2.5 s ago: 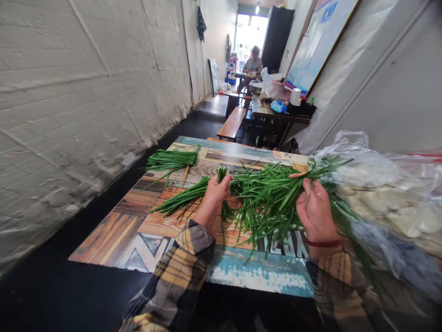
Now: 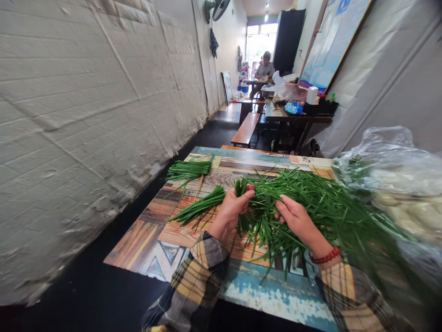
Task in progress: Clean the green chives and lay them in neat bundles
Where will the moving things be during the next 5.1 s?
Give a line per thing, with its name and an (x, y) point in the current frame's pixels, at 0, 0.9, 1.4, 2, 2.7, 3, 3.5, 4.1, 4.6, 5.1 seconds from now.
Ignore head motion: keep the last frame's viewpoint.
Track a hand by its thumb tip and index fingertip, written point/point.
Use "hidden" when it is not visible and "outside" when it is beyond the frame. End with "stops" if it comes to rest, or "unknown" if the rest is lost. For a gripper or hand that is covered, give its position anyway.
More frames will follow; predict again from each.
aligned bunch of green chives: (242, 201) (233, 196) (245, 203) (221, 192) (249, 207) (233, 196) (226, 194) (236, 196) (247, 206) (251, 208)
left hand: (256, 191)/(254, 190) (240, 181)/(242, 187) (258, 192)/(257, 191) (222, 175)/(224, 180) (264, 196)/(262, 196) (243, 182)/(244, 185) (233, 179)/(237, 181) (239, 180)/(240, 184) (261, 193)/(261, 192) (265, 198)/(266, 199)
right hand: (275, 202)/(274, 208) (275, 205)/(276, 210) (274, 204)/(273, 208) (277, 203)/(277, 208) (270, 208)/(270, 214) (274, 206)/(274, 213) (286, 196)/(287, 206) (286, 196)/(284, 203) (277, 203)/(273, 203) (273, 205)/(269, 206)

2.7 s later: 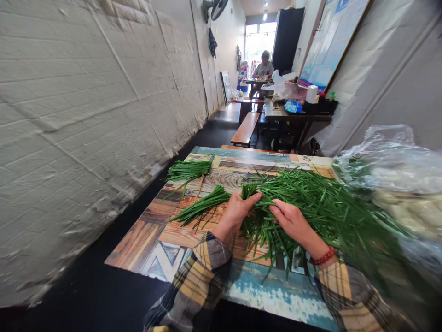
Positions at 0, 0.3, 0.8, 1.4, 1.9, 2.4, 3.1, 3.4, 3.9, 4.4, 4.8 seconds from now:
aligned bunch of green chives: (249, 207) (233, 196) (226, 194) (236, 196) (247, 206) (251, 207) (245, 203) (252, 212) (227, 193) (236, 196) (252, 211)
loose handful of green chives: (271, 202) (270, 203) (274, 198) (279, 196) (275, 201) (274, 202) (274, 200) (271, 202) (272, 199) (274, 198) (271, 202)
left hand: (264, 196)/(262, 196) (243, 182)/(244, 185) (233, 179)/(236, 181) (239, 180)/(240, 184) (261, 192)/(261, 191) (265, 198)/(266, 198) (261, 192)/(258, 193) (268, 201)/(266, 199) (232, 177)/(230, 181) (242, 181)/(242, 185) (270, 203)/(268, 201)
right hand: (270, 207)/(270, 213) (274, 206)/(274, 213) (286, 195)/(288, 205) (286, 195)/(284, 203) (277, 202)/(273, 203) (273, 204)/(269, 205) (276, 201)/(276, 206) (270, 206)/(267, 207) (275, 201)/(275, 208) (280, 198)/(282, 207) (270, 207)/(267, 211)

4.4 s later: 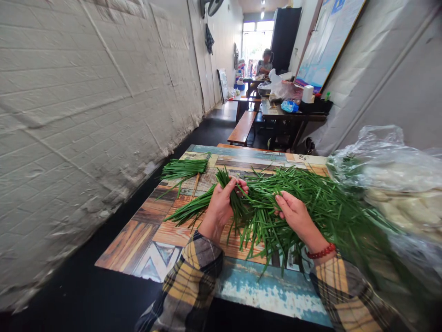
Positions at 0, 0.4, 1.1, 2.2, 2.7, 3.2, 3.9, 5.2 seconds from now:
aligned bunch of green chives: (233, 195) (249, 210) (227, 192) (246, 206) (246, 205) (237, 200) (245, 204) (236, 197)
loose handful of green chives: (271, 196) (268, 201) (274, 195) (270, 198) (270, 198) (273, 193) (273, 194) (288, 192)
left hand: (239, 180)/(238, 184) (267, 201)/(264, 200) (230, 176)/(230, 180) (262, 194)/(256, 198) (263, 195)/(259, 197) (250, 185)/(239, 195) (256, 190)/(256, 192) (239, 180)/(239, 184)
right hand: (276, 197)/(278, 206) (266, 206)/(263, 210) (280, 194)/(277, 199) (270, 201)/(267, 188) (269, 202)/(267, 188) (281, 194)/(277, 185) (274, 198)/(273, 186) (302, 186)/(298, 178)

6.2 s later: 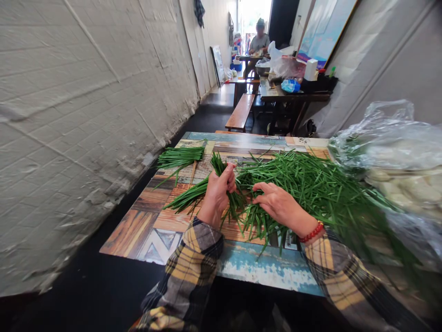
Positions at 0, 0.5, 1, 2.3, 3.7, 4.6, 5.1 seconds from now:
aligned bunch of green chives: (227, 184) (227, 182) (229, 183) (237, 189) (228, 184) (239, 191) (221, 180)
loose handful of green chives: (266, 198) (288, 173) hidden (278, 181) (273, 180) (270, 185) (278, 174)
left hand: (236, 164)/(235, 169) (236, 164)/(235, 169) (239, 165)/(238, 170) (250, 175)/(251, 176) (231, 165)/(234, 170) (251, 173)/(250, 180) (223, 161)/(224, 167)
right hand: (261, 202)/(254, 206) (302, 171)/(300, 165) unknown

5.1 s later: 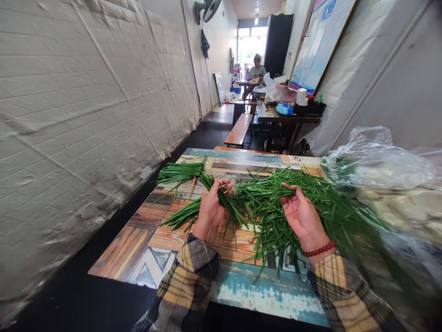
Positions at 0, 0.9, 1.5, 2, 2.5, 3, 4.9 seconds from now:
aligned bunch of green chives: (221, 196) (238, 206) (227, 200) (239, 205) (240, 207) (222, 202) (222, 202)
loose handful of green chives: (275, 192) (267, 200) (271, 195) (274, 190) (274, 200) (284, 197) hidden
left hand: (223, 178)/(224, 184) (253, 194)/(250, 193) (236, 184)/(233, 189) (252, 194)/(251, 195) (256, 196)/(253, 198) (226, 181)/(230, 186) (226, 182)/(231, 187)
right hand: (297, 188)/(294, 188) (279, 194)/(274, 194) (294, 189)/(291, 190) (288, 190)/(287, 189) (278, 195)/(277, 194) (288, 194)/(289, 202) unknown

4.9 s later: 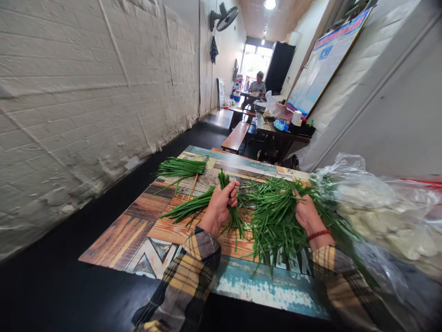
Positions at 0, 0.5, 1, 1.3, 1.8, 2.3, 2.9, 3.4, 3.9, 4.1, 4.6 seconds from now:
aligned bunch of green chives: (230, 199) (240, 203) (245, 205) (244, 205) (247, 206) (248, 207) (236, 198) (246, 207) (250, 209) (243, 201) (243, 204)
loose handful of green chives: hidden (283, 203) (277, 206) (276, 205) (276, 206) (276, 205) (277, 204) (274, 207) (272, 209) (273, 206) (276, 205)
left hand: (238, 181)/(239, 186) (251, 187)/(249, 192) (258, 192)/(253, 195) (258, 193)/(251, 195) (264, 202)/(258, 200) (265, 201)/(260, 200) (243, 184)/(239, 188) (264, 201)/(261, 200) (266, 200)/(263, 201) (255, 191)/(251, 193) (254, 193)/(253, 192)

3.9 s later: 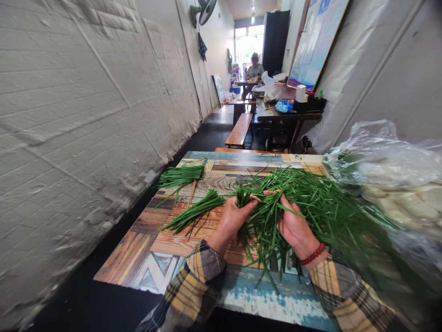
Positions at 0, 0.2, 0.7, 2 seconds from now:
aligned bunch of green chives: (244, 214) (234, 206) (235, 210) (233, 206)
loose handful of green chives: (271, 208) (273, 205) (278, 202) (283, 201)
left hand: (259, 202)/(258, 202) (245, 194)/(244, 195) (245, 196)/(245, 194) (240, 189)/(244, 195)
right hand: (280, 195)/(273, 194) (288, 191)/(279, 190) (292, 189)/(284, 188) (298, 187)/(294, 185)

